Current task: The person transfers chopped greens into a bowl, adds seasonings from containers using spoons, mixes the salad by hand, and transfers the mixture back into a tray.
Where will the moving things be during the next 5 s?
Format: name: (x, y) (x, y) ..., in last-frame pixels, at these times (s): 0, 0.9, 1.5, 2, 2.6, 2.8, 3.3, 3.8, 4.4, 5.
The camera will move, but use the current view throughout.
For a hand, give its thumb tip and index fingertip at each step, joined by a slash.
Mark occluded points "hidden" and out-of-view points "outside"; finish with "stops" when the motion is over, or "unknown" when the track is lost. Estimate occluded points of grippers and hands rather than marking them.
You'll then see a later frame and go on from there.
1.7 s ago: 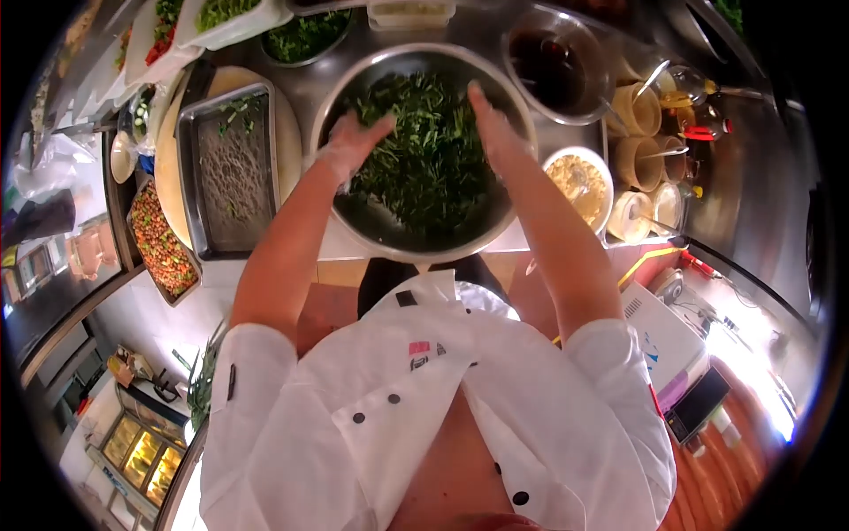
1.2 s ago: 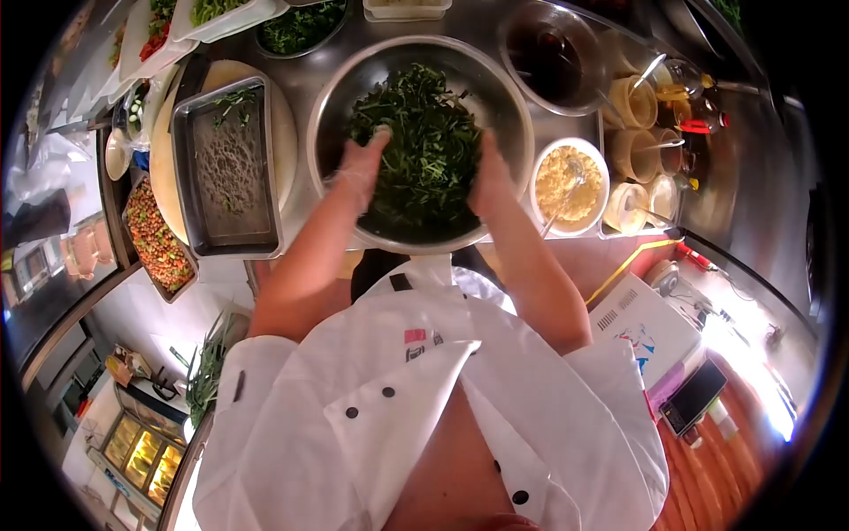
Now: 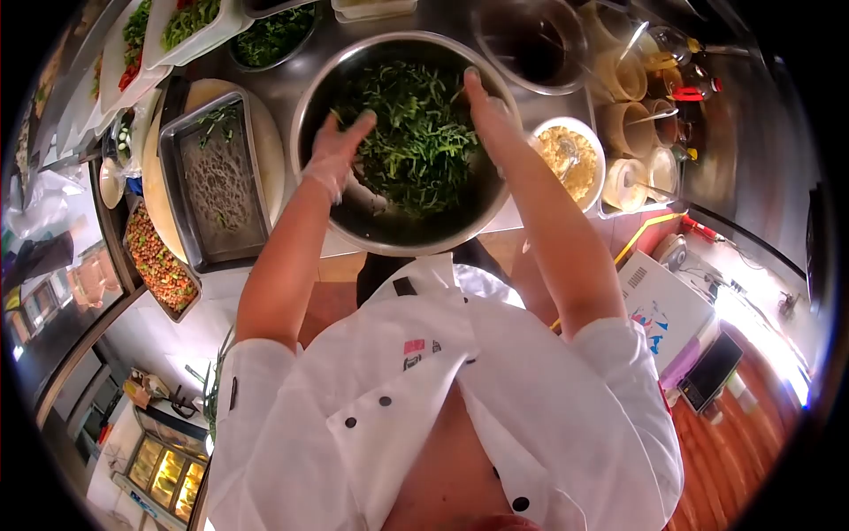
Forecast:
pile of chopped greens: (410, 137) (392, 133) (400, 137) (413, 141) (407, 140) (410, 142) (416, 142) (416, 137) (404, 132) (410, 139)
left hand: (378, 116)/(345, 116) (350, 161)/(368, 162) (390, 123)/(371, 132) (406, 77)/(374, 83) (364, 134)/(367, 139) (398, 133)/(406, 135) (380, 126)/(387, 127) (394, 135)/(380, 131) (401, 158)/(405, 153) (375, 103)/(359, 100)
right hand: (470, 74)/(472, 101) (410, 112)/(425, 98) (400, 130)/(430, 116) (403, 70)/(416, 82) (447, 122)/(447, 132) (426, 133)/(416, 135) (446, 124)/(432, 138) (409, 148)/(422, 156) (432, 144)/(405, 157) (467, 78)/(466, 99)

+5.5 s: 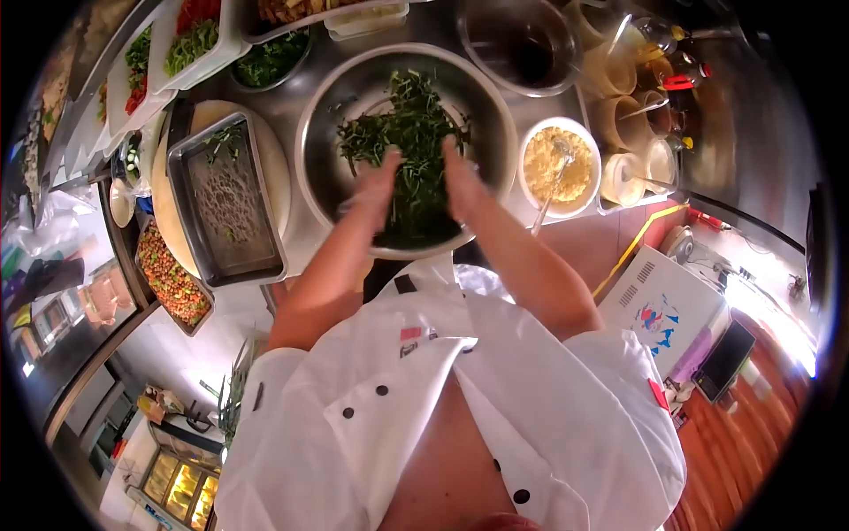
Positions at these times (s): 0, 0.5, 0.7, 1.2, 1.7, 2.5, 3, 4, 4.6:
pile of chopped greens: (411, 153) (398, 161) (390, 153) (405, 163) (401, 193) (419, 177) (411, 166) (419, 170) (419, 170)
left hand: (393, 144)/(368, 149) (375, 192)/(397, 207) (382, 157)/(401, 156) (384, 137)/(362, 137) (383, 130)/(380, 115) (387, 144)/(375, 124) (388, 157)/(372, 140) (338, 174)/(371, 142) (325, 211)/(382, 170)
right hand: (443, 134)/(435, 149) (382, 105)/(399, 91) (398, 105)/(401, 118) (423, 121)/(447, 130) (409, 134)/(402, 90) (411, 139)/(407, 124) (418, 170)/(411, 151) (427, 180)/(426, 153) (453, 153)/(459, 155)

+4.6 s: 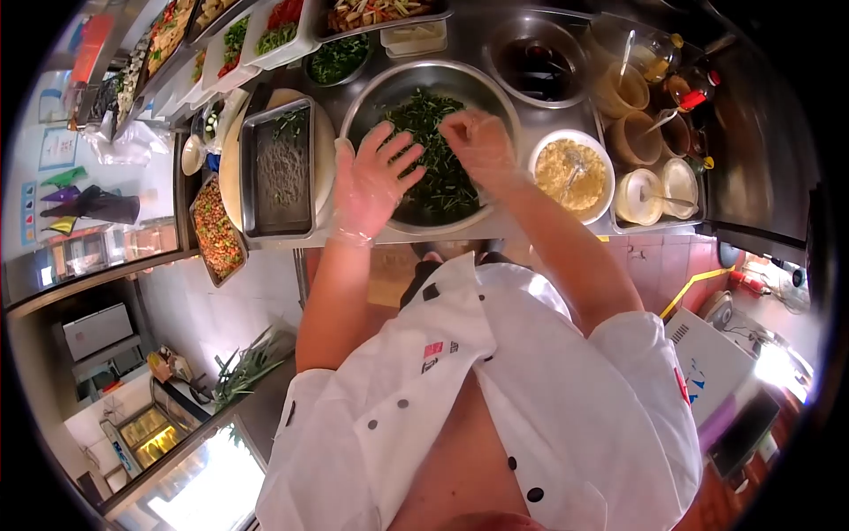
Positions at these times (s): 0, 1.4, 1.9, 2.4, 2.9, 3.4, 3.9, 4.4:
large stainless steel mixing bowl: (428, 145) (245, 187) (180, 210) (192, 211) (192, 209) (185, 206) (175, 211) (173, 211)
pile of chopped greens: (430, 154) (223, 205) (161, 224) (172, 208) (171, 205) (158, 205) (149, 208) (148, 207)
left hand: (338, 143)/(388, 128) (178, 251)/(169, 243) (135, 265)/(136, 252) (142, 258)/(146, 247) (143, 257)/(148, 246) (138, 253)/(142, 241) (133, 257)/(137, 243) (132, 261)/(134, 245)
right hand: (448, 126)/(453, 129) (341, 116)/(341, 133) (288, 142)/(301, 138) (284, 135)/(302, 129) (285, 131)/(298, 117) (281, 138)/(305, 124) (279, 132)/(293, 124) (280, 145)/(288, 149)

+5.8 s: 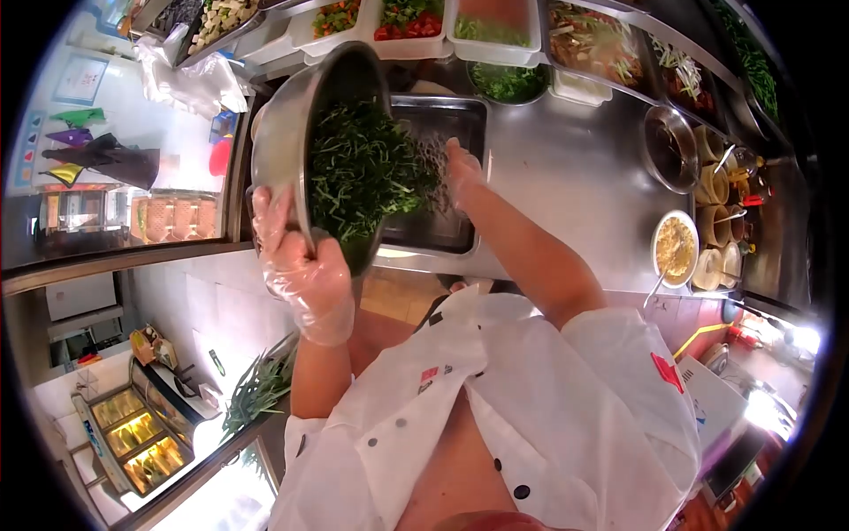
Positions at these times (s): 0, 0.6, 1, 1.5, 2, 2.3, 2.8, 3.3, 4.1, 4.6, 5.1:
large stainless steel mixing bowl: (322, 162) (324, 158) (323, 150) (310, 162) (307, 153) (316, 150) (327, 133) (326, 133) (339, 140) (343, 130) (350, 125)
pile of chopped greens: (365, 173) (405, 170) (413, 173) (406, 178) (433, 231) stops
left hand: (301, 240)/(303, 242) (305, 237)/(308, 229) (301, 235)/(302, 238) (282, 239)/(279, 223) (266, 244)/(253, 211) (260, 236)/(249, 201) (262, 215)/(238, 170) (265, 213)/(235, 169) (266, 216)/(257, 181) (272, 210)/(253, 165) (271, 201)/(255, 157)
right hand: (455, 142)/(451, 156) (455, 156)/(456, 166) (444, 177)/(453, 175) (439, 188)/(444, 185) (314, 178)/(300, 168) (304, 95)/(290, 88) (261, 180)/(250, 169) (322, 99)/(326, 105) (362, 179)/(362, 168) (346, 127)/(350, 115) (349, 65)/(360, 54)

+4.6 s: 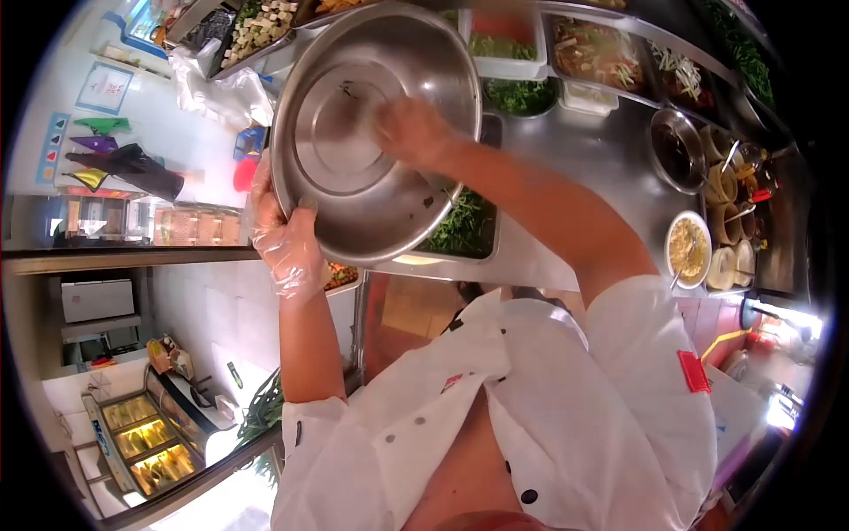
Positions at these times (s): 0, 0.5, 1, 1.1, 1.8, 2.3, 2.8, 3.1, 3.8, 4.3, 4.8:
large stainless steel mixing bowl: (375, 133) (381, 128) (374, 123) (374, 120) (380, 115) (371, 118) (390, 87) (347, 118) (311, 147) (313, 178) (384, 243)
left hand: (310, 201)/(295, 160) (310, 193)/(297, 154) (306, 191)/(293, 153) (307, 189)/(297, 154) (313, 186)/(311, 184) (310, 204)/(305, 154) (332, 190)/(322, 202) (306, 210)/(296, 180) (278, 241)/(271, 220) (286, 264)/(281, 253) (345, 321)/(324, 292)
right hand: (374, 136)/(378, 126) (377, 80)/(386, 70) (408, 117)/(406, 108) (407, 138)/(399, 127) (414, 125)/(419, 121) (434, 88)/(423, 81) (415, 170)/(408, 188) (407, 136)/(408, 141) (409, 189)/(410, 173) (419, 217)/(423, 197) (530, 156)/(511, 148)

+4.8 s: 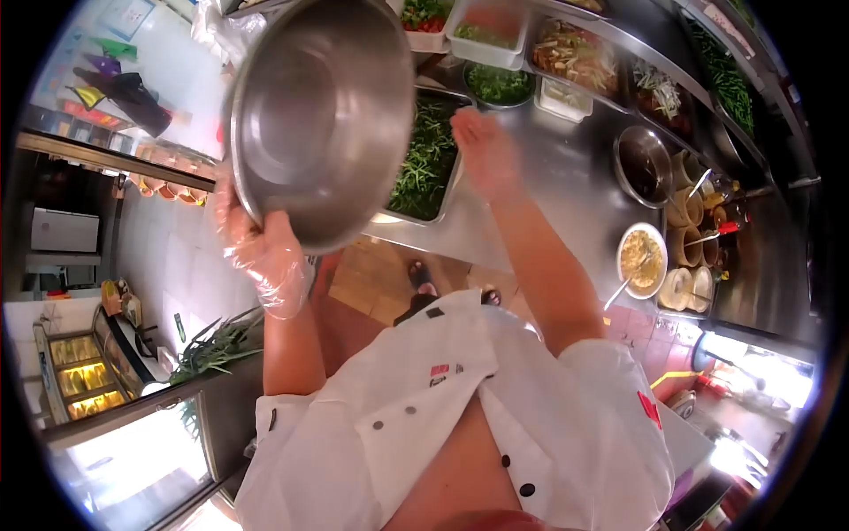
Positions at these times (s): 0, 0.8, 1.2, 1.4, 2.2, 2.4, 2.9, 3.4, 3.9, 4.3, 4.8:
large stainless steel mixing bowl: (321, 122) (549, 210) stops
pile of chopped greens: (427, 157) (427, 157) (406, 145) (407, 147) (408, 148) (408, 151) (404, 145) (403, 144) (398, 135) stops
left hand: (275, 205)/(264, 172) (416, 181)/(404, 167) (412, 194)/(419, 173) (394, 160)/(408, 149) (396, 161)/(416, 149) (401, 132)/(417, 115) (381, 141)/(393, 125) (369, 171)/(379, 159) (391, 108)/(397, 106) (367, 102)/(374, 101) (389, 156)/(400, 147)
right hand: (485, 122)/(468, 114) (570, 213)/(558, 208) (490, 172)/(481, 170) (488, 180)/(479, 179) (464, 166)/(456, 170) (446, 156)/(440, 159) (422, 146)/(428, 145) (423, 160)/(428, 153) (428, 126)/(436, 127) (410, 124)/(414, 127) (456, 162)/(459, 156)

